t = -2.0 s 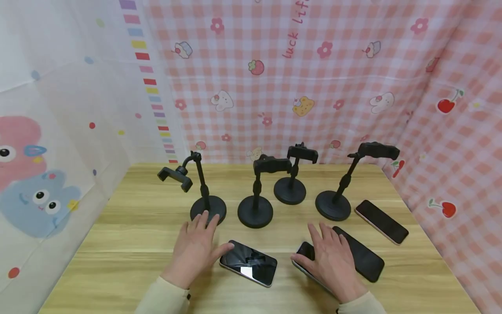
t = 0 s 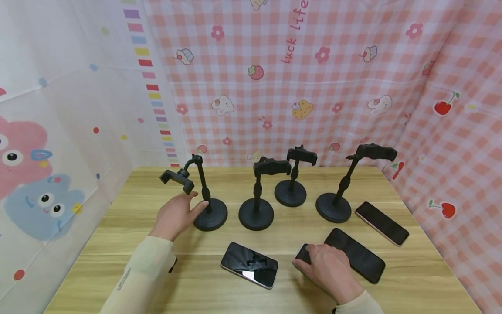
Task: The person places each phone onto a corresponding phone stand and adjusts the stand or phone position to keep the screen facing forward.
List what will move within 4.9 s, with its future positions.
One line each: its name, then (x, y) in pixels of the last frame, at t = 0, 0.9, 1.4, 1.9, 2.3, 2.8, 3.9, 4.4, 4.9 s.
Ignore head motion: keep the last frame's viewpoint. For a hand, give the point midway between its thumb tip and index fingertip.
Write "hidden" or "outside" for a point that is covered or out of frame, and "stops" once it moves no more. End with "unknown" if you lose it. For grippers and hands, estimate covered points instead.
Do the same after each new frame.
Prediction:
left hand: (203, 196) (207, 182) (209, 179) (213, 179) (212, 181) (214, 182) (201, 178) (207, 175) (207, 172)

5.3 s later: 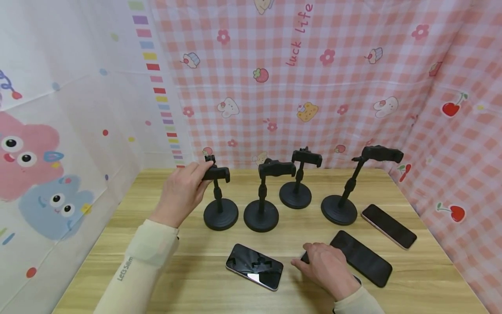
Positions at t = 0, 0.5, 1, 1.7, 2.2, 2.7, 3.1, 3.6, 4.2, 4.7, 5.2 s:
left hand: (213, 171) (214, 166) (216, 165) (217, 165) (215, 163) (211, 168) (202, 179) (201, 194) (200, 200) stops
right hand: (296, 252) (297, 253) (297, 253) (295, 253) (288, 255) (277, 259) (266, 265) (261, 267) stops

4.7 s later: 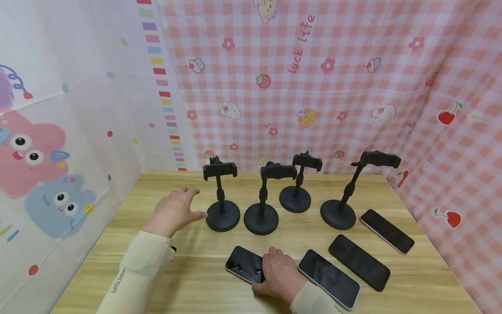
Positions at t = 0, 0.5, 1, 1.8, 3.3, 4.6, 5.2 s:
black phone stand with round base: (220, 194) (220, 194) (220, 194) (220, 194) (216, 215) (219, 210) (219, 210)
pink-edged smartphone: (253, 269) (253, 268) (251, 258) (245, 225) (223, 187) (228, 173) (228, 174)
left hand: (203, 201) (202, 200) (201, 197) (200, 188) (211, 176) (217, 180) (221, 182)
right hand: (259, 272) (259, 270) (258, 262) (250, 231) (223, 197) (225, 182) (226, 182)

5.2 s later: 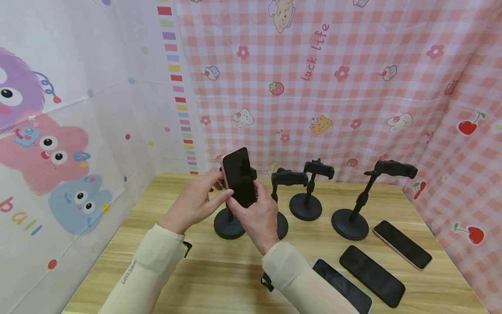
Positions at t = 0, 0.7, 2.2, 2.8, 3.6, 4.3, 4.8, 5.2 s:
pink-edged smartphone: (239, 178) (239, 177) (238, 175) (230, 176) (229, 176) (223, 177) stops
left hand: (232, 186) (229, 188) (225, 178) (219, 175) (218, 175) (214, 174) stops
right hand: (237, 186) (236, 186) (237, 184) (239, 178) (240, 170) (236, 171) stops

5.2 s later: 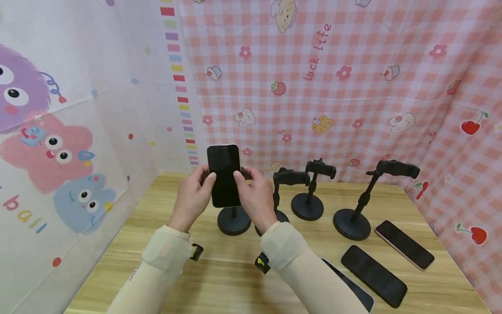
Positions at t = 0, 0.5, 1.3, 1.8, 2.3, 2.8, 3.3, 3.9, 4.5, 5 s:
black phone stand with round base: (233, 210) (233, 209) (233, 207) (233, 203) (233, 200) (234, 200) stops

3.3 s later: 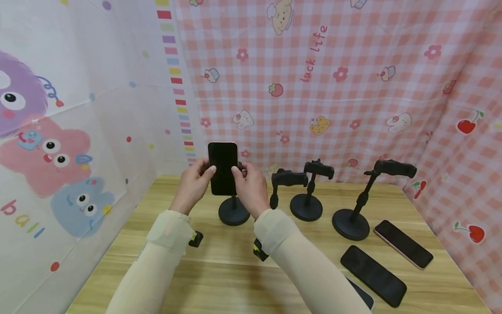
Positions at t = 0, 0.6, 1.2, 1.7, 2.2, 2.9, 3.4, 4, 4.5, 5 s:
left hand: (216, 166) (216, 164) (218, 165) (218, 166) (213, 169) (215, 170) (210, 172) (204, 198) (232, 227) (262, 209)
right hand: (235, 165) (237, 165) (237, 167) (240, 167) (236, 167) (237, 168) (241, 178) (257, 203) (275, 215) (297, 219)

